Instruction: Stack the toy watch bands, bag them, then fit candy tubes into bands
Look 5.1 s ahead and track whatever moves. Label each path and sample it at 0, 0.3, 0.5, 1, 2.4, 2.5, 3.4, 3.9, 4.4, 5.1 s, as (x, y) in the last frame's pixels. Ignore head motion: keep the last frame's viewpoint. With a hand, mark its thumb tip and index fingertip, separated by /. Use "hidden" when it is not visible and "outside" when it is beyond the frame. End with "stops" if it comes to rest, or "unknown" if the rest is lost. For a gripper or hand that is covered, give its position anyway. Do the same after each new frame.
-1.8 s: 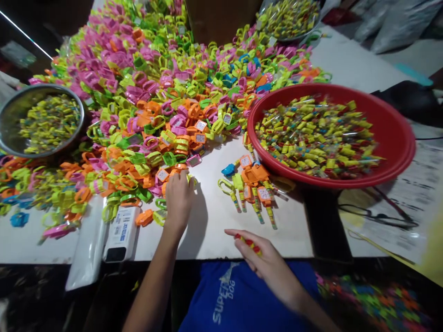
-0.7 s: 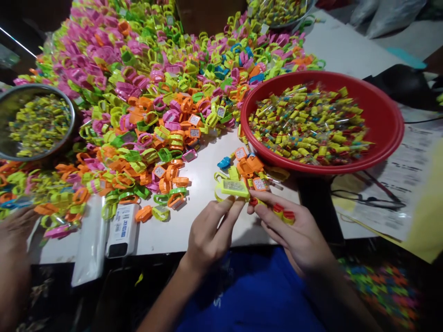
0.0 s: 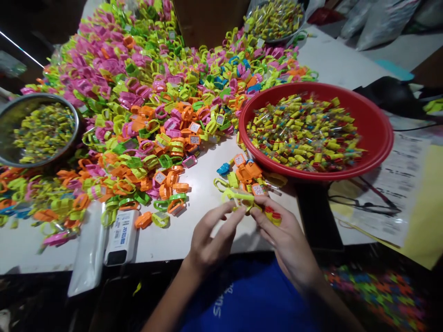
lime yellow toy watch band: (238, 198) (235, 202) (237, 199) (239, 198) (237, 205) (235, 200) (246, 200) (255, 178) (256, 182) (256, 182)
small bunch of red-capped candy tubes: (271, 215) (272, 226) (272, 228) (283, 239) (282, 241) (282, 237) (278, 226) (271, 193) (268, 204) (252, 230)
pink toy watch band: (190, 162) (190, 162) (190, 162) (190, 162) (190, 162) (190, 162) (190, 162) (190, 162) (205, 171) (208, 178)
left hand: (231, 220)/(241, 206) (230, 215)/(224, 187) (232, 207)/(230, 181) (223, 207)/(227, 198) (237, 215)/(240, 223) (235, 212)/(237, 224) (242, 209)/(244, 216) (215, 169)/(214, 164) (215, 178)/(213, 172) (173, 144)/(180, 141)
right hand: (248, 205)/(245, 202) (245, 210)/(238, 213) (243, 213)/(237, 221) (246, 217)/(240, 223) (249, 221)/(245, 227) (253, 219)/(249, 216) (252, 212)/(252, 216) (261, 188)/(258, 189) (260, 197)/(255, 187) (244, 224)/(236, 215)

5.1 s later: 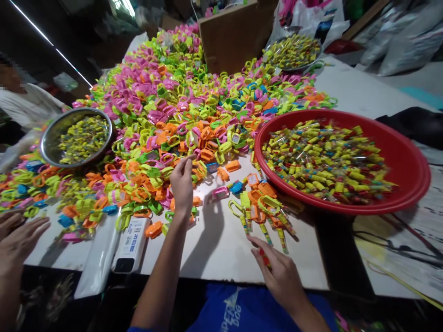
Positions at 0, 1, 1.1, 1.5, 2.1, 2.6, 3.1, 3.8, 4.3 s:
blue toy watch band: hidden hidden hidden hidden (202, 127) (239, 173) stops
left hand: (193, 160)/(199, 157) (210, 155)/(213, 155) (203, 156)/(206, 154) (187, 153)/(190, 150) (197, 135)/(195, 139) (236, 151)/(235, 153) (227, 147)/(228, 148) (228, 162)/(231, 160) (239, 161)/(236, 158)
right hand: (256, 250)/(248, 238) (255, 250)/(248, 247) stops

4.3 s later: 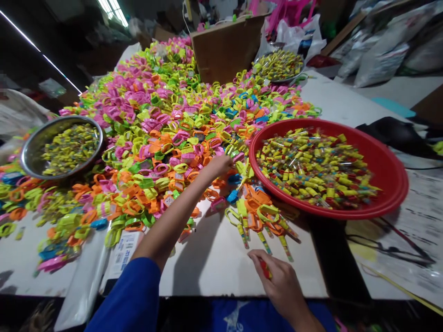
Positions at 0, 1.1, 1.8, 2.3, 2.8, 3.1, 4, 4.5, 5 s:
small bunch of red-capped candy tubes: (265, 268) (269, 267) (278, 274) (303, 260) (310, 269) (304, 266) (291, 231) hidden hidden
orange toy watch band: hidden hidden (224, 170) (252, 215) (247, 224) (248, 232) (273, 216) (279, 230) hidden
orange toy watch band: hidden hidden hidden hidden hidden hidden (218, 189) (240, 210) (243, 234)
left hand: (234, 168)/(231, 165) (226, 175)/(234, 168) (229, 174)/(227, 175) (247, 222)/(253, 222) (248, 239)/(256, 240) (245, 246)/(256, 247) (212, 202)/(219, 189) (240, 223)/(236, 200) (251, 245)/(253, 224)
right hand: (254, 257)/(247, 257) (254, 256)/(247, 248) (258, 258)/(243, 243) (282, 241)/(259, 228) (282, 251)/(260, 226) (276, 248)/(257, 225) (273, 214)/(275, 195) (256, 243)/(242, 242) (271, 247)/(253, 232)

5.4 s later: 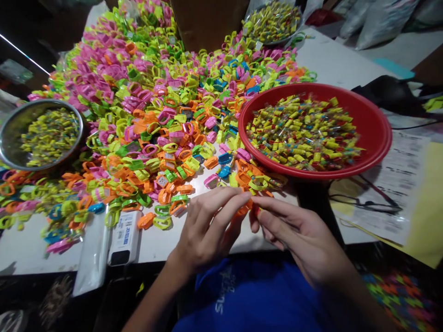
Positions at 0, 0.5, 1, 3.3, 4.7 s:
orange toy watch band: (242, 207) (242, 207) (252, 200) hidden hidden
left hand: (236, 211)/(249, 194) (237, 213)/(252, 194) (243, 202)/(262, 185) (235, 205)/(242, 186) (247, 245)/(261, 238)
right hand: (251, 207)/(238, 200) (257, 201)/(238, 203) (268, 191)/(243, 194) (299, 139)/(300, 134) (285, 127)/(295, 135)

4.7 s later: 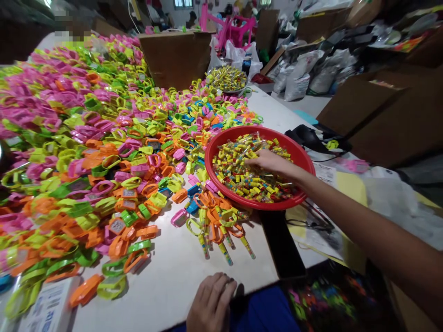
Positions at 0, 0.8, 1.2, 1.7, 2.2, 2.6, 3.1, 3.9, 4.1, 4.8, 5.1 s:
bunch of yellow- and red-capped candy tubes: hidden hidden hidden hidden hidden (219, 241) (219, 277) (221, 271) (226, 272) (233, 288) (235, 280)
orange toy watch band: (137, 260) (137, 260) (137, 260) (137, 260) (137, 260) (137, 260) (137, 260) (167, 269) (181, 282) (180, 251) (196, 255)
left hand: (221, 297)/(235, 283) (221, 298)/(236, 285) (223, 299)/(236, 285) (227, 296)/(236, 284) (227, 302)/(237, 287) (228, 297)/(188, 270) (210, 326)/(210, 282) (179, 280)/(176, 284) (187, 295)/(193, 292) (187, 278)/(197, 268) (198, 286)/(190, 270)
right hand: (245, 162)/(253, 168) (234, 161)/(239, 161) (241, 145)/(246, 146) (246, 149)/(228, 145) (242, 160)/(234, 157) (202, 263)/(202, 248) (206, 290)/(208, 289) (202, 278)/(207, 272) (207, 281)/(208, 271) (215, 287)/(212, 275) (216, 278)/(210, 263)

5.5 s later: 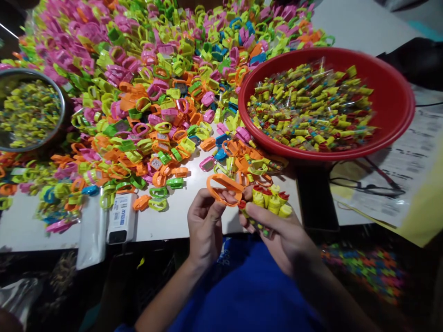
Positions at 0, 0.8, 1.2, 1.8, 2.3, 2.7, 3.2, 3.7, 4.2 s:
bunch of yellow- and red-capped candy tubes: (267, 207) (292, 179) (264, 194) (267, 207) (274, 205) (276, 200) (293, 181) (265, 193) (266, 200)
orange toy watch band: (225, 189) (264, 177) hidden hidden hidden hidden hidden hidden hidden
green toy watch band: (175, 184) (176, 185) (202, 181) (222, 195) (226, 194) (230, 191) (260, 150) (257, 155) (257, 155)
orange toy watch band: (180, 172) (180, 172) (180, 172) (180, 172) (180, 172) (180, 172) (186, 175) (217, 178) (221, 186)
left hand: (223, 200)/(222, 199) (178, 183)/(178, 178) (203, 189)/(202, 184) (202, 194)/(213, 203) (207, 188)/(217, 203) (213, 181)/(224, 193) (189, 176)/(187, 178) (216, 183)/(217, 186) (211, 185)/(216, 192)
right hand: (245, 203)/(241, 198) (270, 172)/(279, 161) (245, 188)/(246, 193) (246, 205)/(234, 196) (250, 205)/(245, 195) (248, 194)/(250, 194) (277, 169)/(278, 163) (244, 189)/(241, 185) (245, 195)/(237, 185)

